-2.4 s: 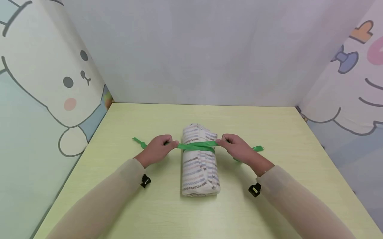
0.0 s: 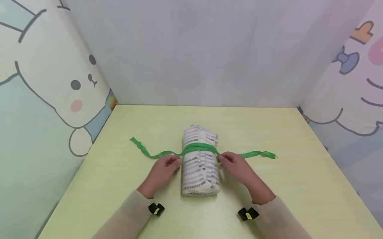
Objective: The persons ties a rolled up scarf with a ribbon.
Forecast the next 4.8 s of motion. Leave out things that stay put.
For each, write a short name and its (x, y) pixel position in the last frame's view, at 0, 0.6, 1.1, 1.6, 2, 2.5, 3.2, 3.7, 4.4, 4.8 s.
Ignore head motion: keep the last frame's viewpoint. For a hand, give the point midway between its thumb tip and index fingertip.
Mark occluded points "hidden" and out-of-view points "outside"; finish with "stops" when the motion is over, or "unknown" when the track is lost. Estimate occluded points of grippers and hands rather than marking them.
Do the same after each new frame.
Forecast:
left hand: (180, 162) (178, 154) (181, 152) (177, 149) (170, 145) (176, 137) (201, 135) (205, 140) (200, 136) (203, 134)
right hand: (219, 159) (218, 153) (224, 145) (227, 144) (235, 140) (233, 137) (210, 140) (204, 136) stops

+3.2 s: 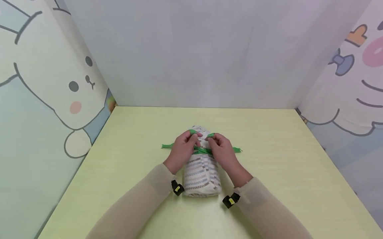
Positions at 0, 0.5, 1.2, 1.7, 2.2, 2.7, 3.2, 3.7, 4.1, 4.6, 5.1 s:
green ribbon: (202, 151) (202, 150) (200, 149) (202, 148) (202, 148) (202, 147) (202, 146) (202, 147) (203, 145) stops
right hand: (208, 141) (202, 137) (200, 140) (201, 139) (201, 140) (199, 133) (202, 136) (204, 138) (204, 142) (206, 139) (205, 138)

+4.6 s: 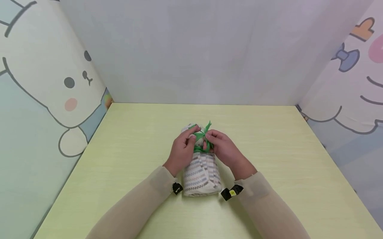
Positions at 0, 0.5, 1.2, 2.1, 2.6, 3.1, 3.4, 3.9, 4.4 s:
left hand: (198, 131) (197, 131) (195, 132) (180, 153) (166, 154) (155, 159) (170, 158) (183, 159) (178, 149)
right hand: (205, 138) (204, 137) (215, 136) (239, 142) (251, 140) (262, 139) (242, 136) (208, 147) (217, 142)

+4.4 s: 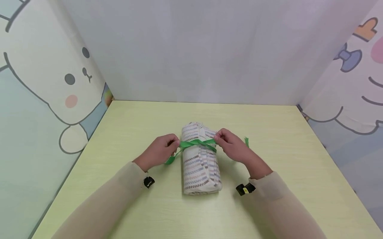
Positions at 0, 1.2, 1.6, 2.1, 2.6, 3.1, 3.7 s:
left hand: (178, 147) (158, 146) (144, 138) (134, 152) (136, 148) (131, 153) unknown
right hand: (217, 141) (236, 144) (246, 143) (253, 148) (264, 148) (273, 147) unknown

